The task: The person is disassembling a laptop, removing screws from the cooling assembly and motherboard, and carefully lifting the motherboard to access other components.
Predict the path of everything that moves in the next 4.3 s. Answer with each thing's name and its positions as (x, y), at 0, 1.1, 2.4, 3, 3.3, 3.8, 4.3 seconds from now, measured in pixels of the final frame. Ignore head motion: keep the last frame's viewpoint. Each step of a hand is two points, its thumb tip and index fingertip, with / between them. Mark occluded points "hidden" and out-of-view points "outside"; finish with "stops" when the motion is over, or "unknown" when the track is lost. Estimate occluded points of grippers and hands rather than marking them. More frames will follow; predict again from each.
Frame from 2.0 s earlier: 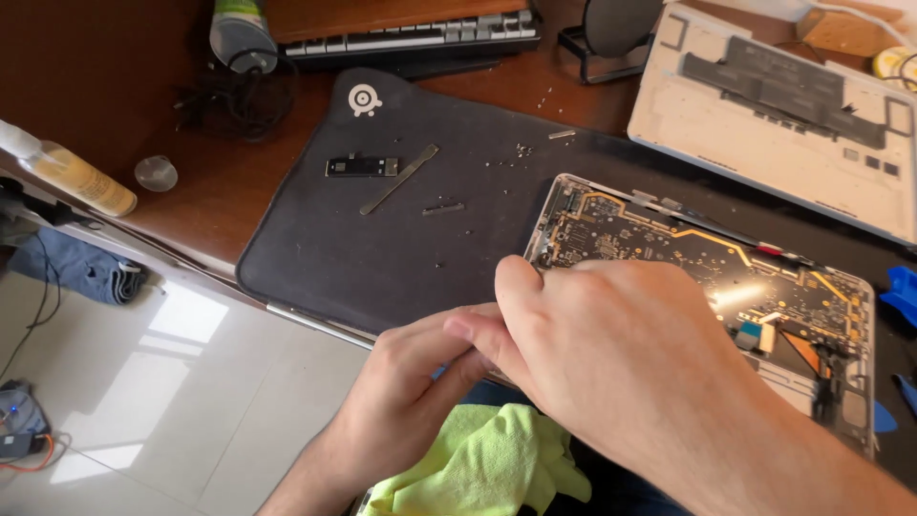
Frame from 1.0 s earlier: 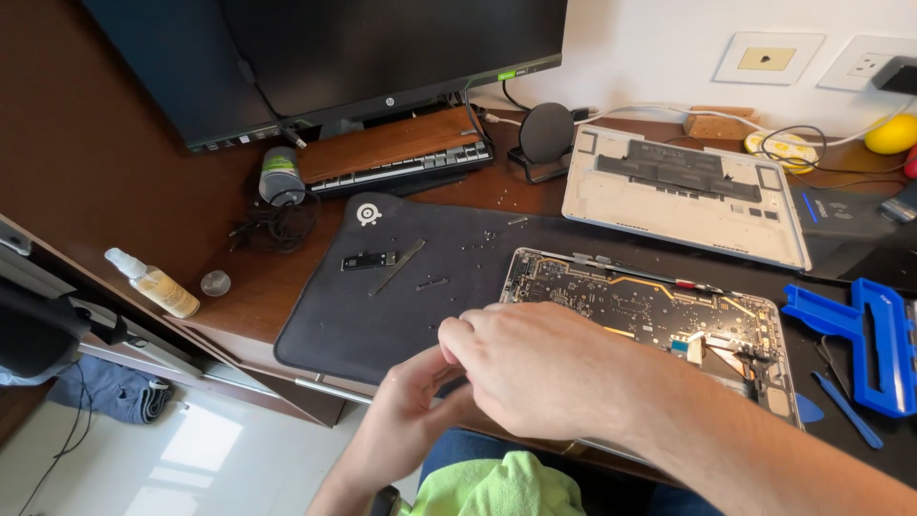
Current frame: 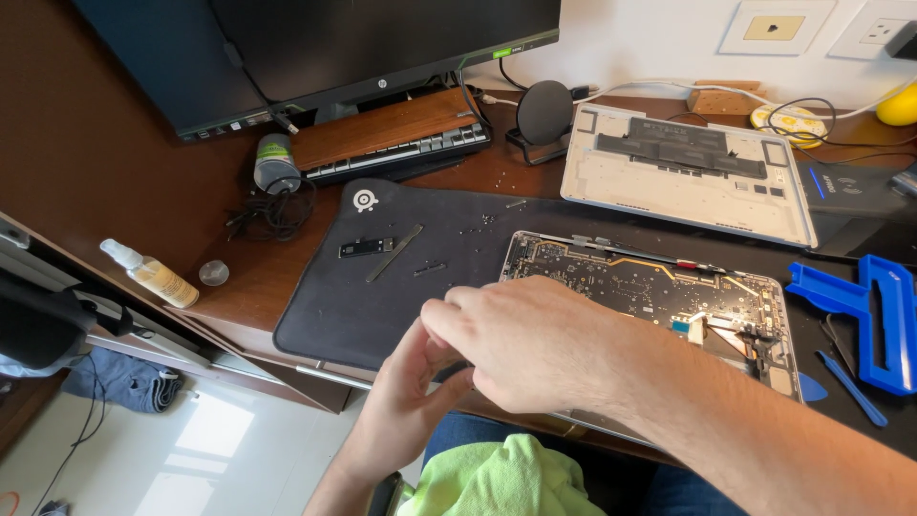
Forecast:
black precision screwdriver with red ring: hidden (474, 350) (494, 328) outside outside (908, 461) (897, 458)
left hand: (478, 373)/(475, 346) (466, 385)/(466, 367) (474, 375)/(474, 378) (401, 322)/(403, 317) (386, 329)/(390, 316) unknown
right hand: (475, 358)/(462, 347) (479, 349)/(466, 342) (489, 316)/(497, 324) outside outside outside/(909, 452) outside/(905, 451)

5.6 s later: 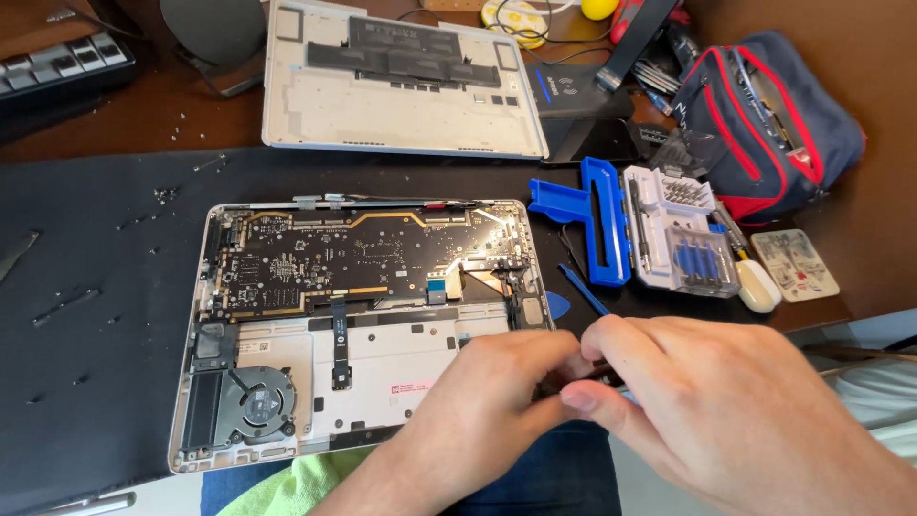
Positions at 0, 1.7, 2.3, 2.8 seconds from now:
left hand: (601, 395)/(575, 392) (589, 420)/(604, 391) (589, 399)/(585, 401) (584, 410)/(574, 382)
right hand: (573, 398)/(622, 377) (580, 390)/(595, 391) (579, 391)/(615, 382) (612, 402)/(597, 390)

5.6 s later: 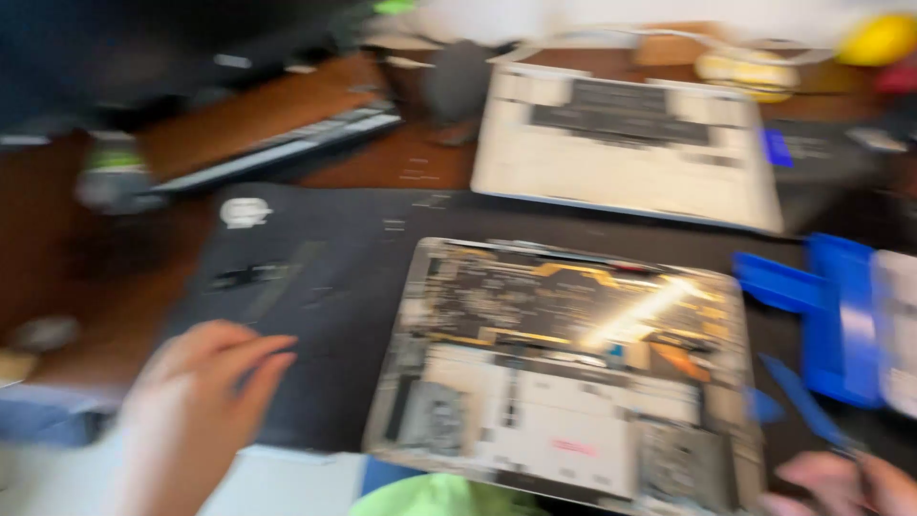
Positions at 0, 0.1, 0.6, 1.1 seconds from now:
black precision screwdriver with red ring: (864, 484) (842, 515) outside outside
left hand: (281, 360)/(283, 339) (326, 355)/(326, 343) (545, 484)/(527, 392) outside/(737, 412)
right hand: (856, 513)/(851, 457) outside/(772, 493) outside/(770, 510) (761, 514)/(752, 500)

